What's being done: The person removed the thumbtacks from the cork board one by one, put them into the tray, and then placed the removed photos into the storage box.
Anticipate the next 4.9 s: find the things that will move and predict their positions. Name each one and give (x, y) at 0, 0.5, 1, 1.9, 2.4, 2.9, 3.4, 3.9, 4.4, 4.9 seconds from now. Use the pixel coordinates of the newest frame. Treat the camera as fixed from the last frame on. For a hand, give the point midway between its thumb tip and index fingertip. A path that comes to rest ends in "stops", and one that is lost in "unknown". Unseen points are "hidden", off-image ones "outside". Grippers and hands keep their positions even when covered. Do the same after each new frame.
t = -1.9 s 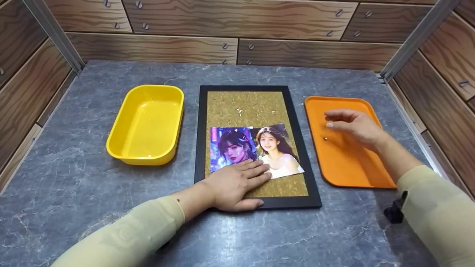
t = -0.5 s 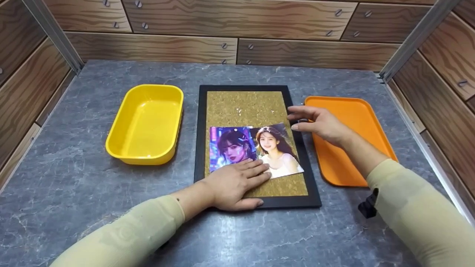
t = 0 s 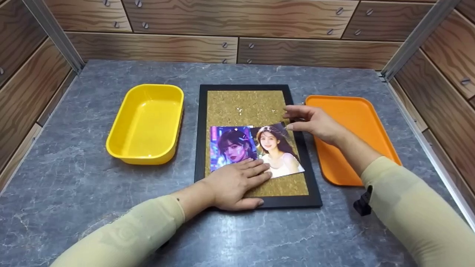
right hand: (290, 122) (290, 122) (289, 125) (288, 127) (288, 126) (288, 126) (288, 124) (290, 121) (291, 125) (294, 131)

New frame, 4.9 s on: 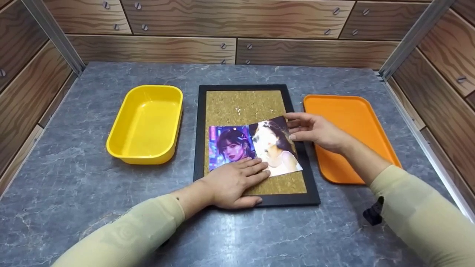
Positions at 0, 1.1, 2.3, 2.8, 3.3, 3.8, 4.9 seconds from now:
photo of a woman in a white top: (275, 146) (275, 146) (275, 147) (276, 147) (276, 147) (276, 143) (281, 127)
right hand: (292, 130) (294, 139) (292, 144) (292, 145) (292, 144) (293, 141) (302, 132)

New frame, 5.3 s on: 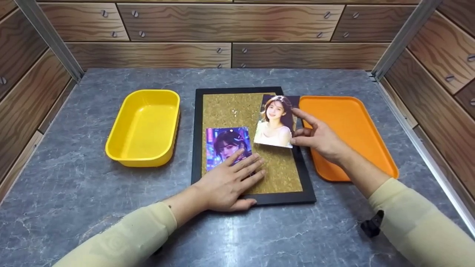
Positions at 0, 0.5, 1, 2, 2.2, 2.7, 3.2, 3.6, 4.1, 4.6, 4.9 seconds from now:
photo of a woman in a white top: (277, 121) (275, 119) (267, 116) (254, 115) (250, 115) (243, 116) (238, 115) (234, 115) (227, 114) (221, 112) (215, 112)
left hand: (267, 188) (251, 177) (214, 146) (154, 138) (146, 140) (138, 142) stops
right hand: (296, 129) (294, 128) (287, 125) (274, 124) (271, 124) (264, 123) (260, 124) (257, 123) (249, 121) (243, 119) (237, 117)

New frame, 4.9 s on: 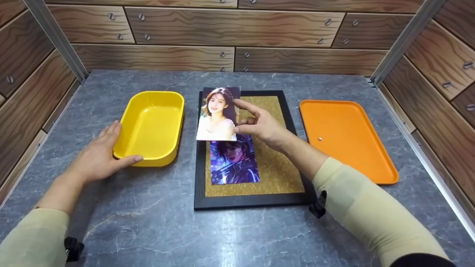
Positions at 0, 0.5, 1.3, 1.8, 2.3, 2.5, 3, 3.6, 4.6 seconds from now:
photo of a woman in a white top: (219, 113) (209, 112) (196, 111) (186, 112) (177, 114) (172, 115) (166, 117) (162, 120) (157, 126)
right hand: (241, 119) (232, 118) (218, 118) (209, 118) (200, 119) (196, 120) (190, 122) (184, 124) (178, 128)

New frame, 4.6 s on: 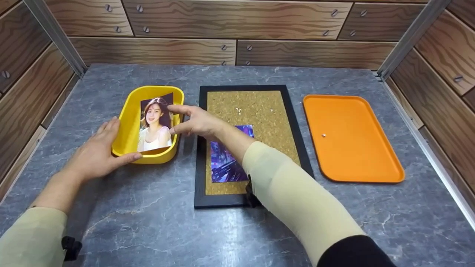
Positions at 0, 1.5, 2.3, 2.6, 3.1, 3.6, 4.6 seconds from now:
right hand: (178, 124) (178, 125) (194, 116) (209, 113) (233, 109) (244, 110) (247, 114)

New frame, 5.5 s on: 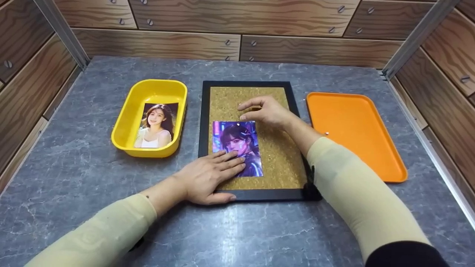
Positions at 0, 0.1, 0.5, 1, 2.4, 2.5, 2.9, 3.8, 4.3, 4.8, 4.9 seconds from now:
right hand: (247, 118) (247, 119) (247, 123) (246, 126) (245, 129) stops

